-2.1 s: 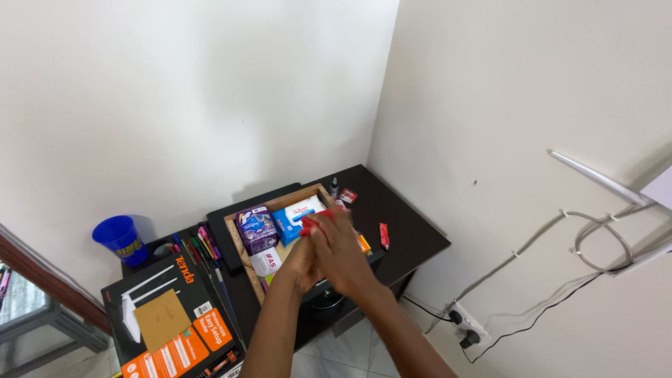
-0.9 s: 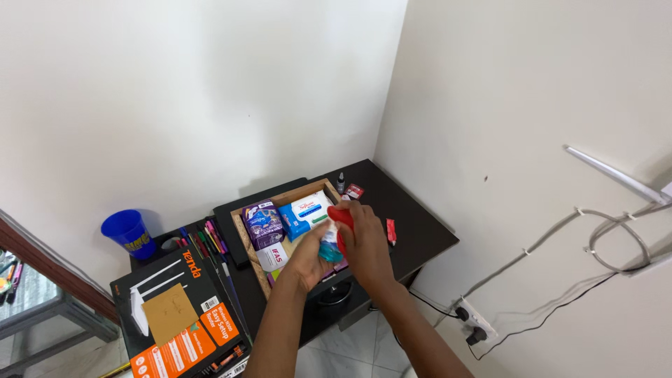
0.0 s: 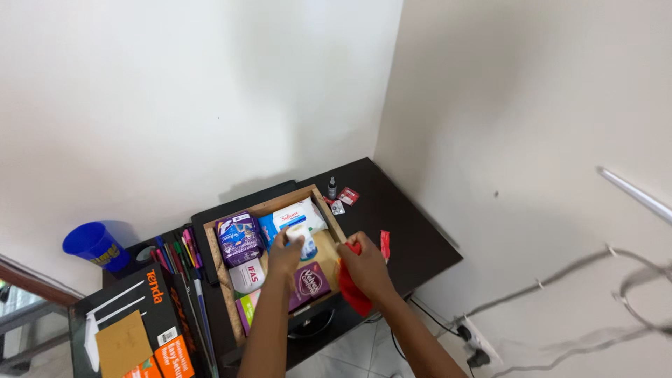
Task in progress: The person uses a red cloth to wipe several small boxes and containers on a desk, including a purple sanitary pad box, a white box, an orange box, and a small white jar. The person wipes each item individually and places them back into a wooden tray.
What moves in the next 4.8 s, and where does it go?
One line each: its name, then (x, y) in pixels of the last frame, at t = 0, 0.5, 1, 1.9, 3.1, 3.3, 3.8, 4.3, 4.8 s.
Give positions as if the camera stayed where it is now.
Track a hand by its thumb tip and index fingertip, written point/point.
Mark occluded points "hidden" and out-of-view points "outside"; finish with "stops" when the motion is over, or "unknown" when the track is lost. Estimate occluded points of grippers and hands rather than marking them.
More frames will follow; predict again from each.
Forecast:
red cloth: (353, 283) (390, 237) (394, 214) (341, 214) (327, 207) (355, 192) (408, 182) (400, 167) (383, 162)
small white jar with teal label: (300, 239) (336, 240) (336, 241) (305, 233) (284, 254) (280, 258) stops
left hand: (303, 237)/(288, 228) (323, 250)/(319, 228) (314, 250)/(314, 234) (306, 253)/(298, 237) (282, 243)/(277, 243) (296, 216)/(292, 213) (344, 198)/(344, 193) (342, 195)/(343, 191) (353, 205)/(349, 198)
right hand: (338, 243)/(349, 250) (348, 238)/(341, 230) (348, 225)/(343, 220) (316, 231)/(315, 227) (305, 219)/(311, 224) (337, 200)/(334, 210) (385, 200)/(381, 198) (383, 192)/(380, 192) (373, 194)/(373, 195)

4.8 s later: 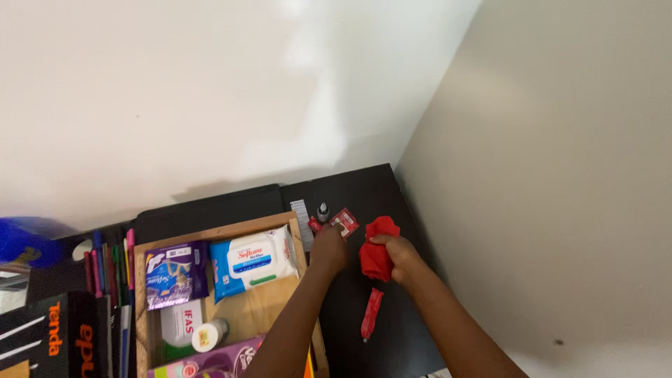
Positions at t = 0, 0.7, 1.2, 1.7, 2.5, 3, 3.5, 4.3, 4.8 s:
dark red Nescafe sachet: (343, 223) (345, 218) (348, 224) (350, 216) (269, 287) (271, 286) (277, 283) (291, 284) (290, 281)
left hand: (342, 241)/(341, 228) (358, 256)/(357, 240) (359, 253)/(354, 232) (349, 224)/(354, 227) (267, 280)/(259, 282) (261, 285)/(261, 281) (277, 289)/(271, 281) (290, 291)/(277, 284) (286, 288)/(284, 278)
right hand: (372, 238)/(373, 234) (367, 238)/(369, 221) (355, 228)/(355, 232) (361, 237)/(357, 224) (293, 298)/(285, 279) (283, 292)/(285, 282) (282, 294)/(288, 286) (285, 310)/(288, 305) (286, 306)/(286, 296)

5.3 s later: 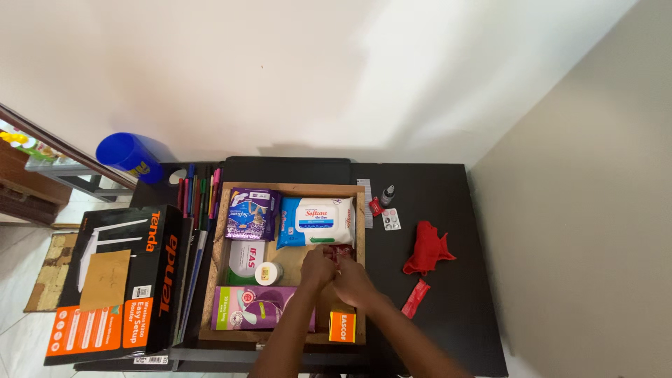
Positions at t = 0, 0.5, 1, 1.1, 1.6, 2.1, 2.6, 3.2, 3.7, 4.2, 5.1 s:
silver pill blister pack: (391, 219) (391, 219) (391, 219) (391, 219) (395, 219) (398, 223) (398, 230) (372, 214) (320, 249) (311, 261) (321, 256)
left hand: (333, 263)/(330, 251) (333, 257)/(335, 251) (336, 234)/(340, 239) (343, 226)/(348, 230) (398, 250)/(390, 228) (411, 251)/(401, 234) (404, 239)/(396, 229) (366, 212)/(364, 212) (315, 248)/(310, 244) (306, 260)/(302, 257) (312, 268)/(314, 255)
right hand: (333, 274)/(333, 264) (337, 265)/(339, 270) (348, 242)/(344, 243) (358, 237)/(354, 242) (405, 230)/(407, 221) (403, 231)/(410, 222) (404, 230)/(398, 231) (378, 221)/(380, 218) (333, 255)/(332, 245) (320, 269)/(319, 262) (328, 268)/(332, 256)

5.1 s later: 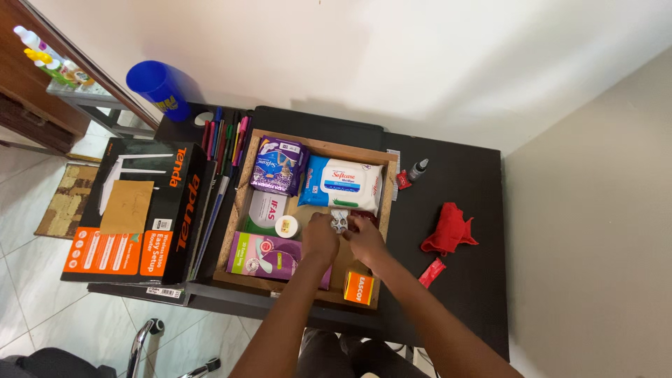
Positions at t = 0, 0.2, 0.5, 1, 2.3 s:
dark red Nescafe sachet: (364, 217) (364, 217) (364, 217) (364, 217) (331, 223)
silver pill blister pack: (339, 220) (341, 222) (341, 220) (339, 214) (311, 216)
left hand: (329, 231)/(332, 219) (328, 233)/(334, 218) (332, 234)/(335, 215) (347, 245)/(350, 219) (316, 243)/(318, 230)
right hand: (345, 234)/(349, 222) (342, 228)/(347, 216) (347, 230)/(348, 218) (349, 234)/(353, 212) (340, 240)/(333, 226)

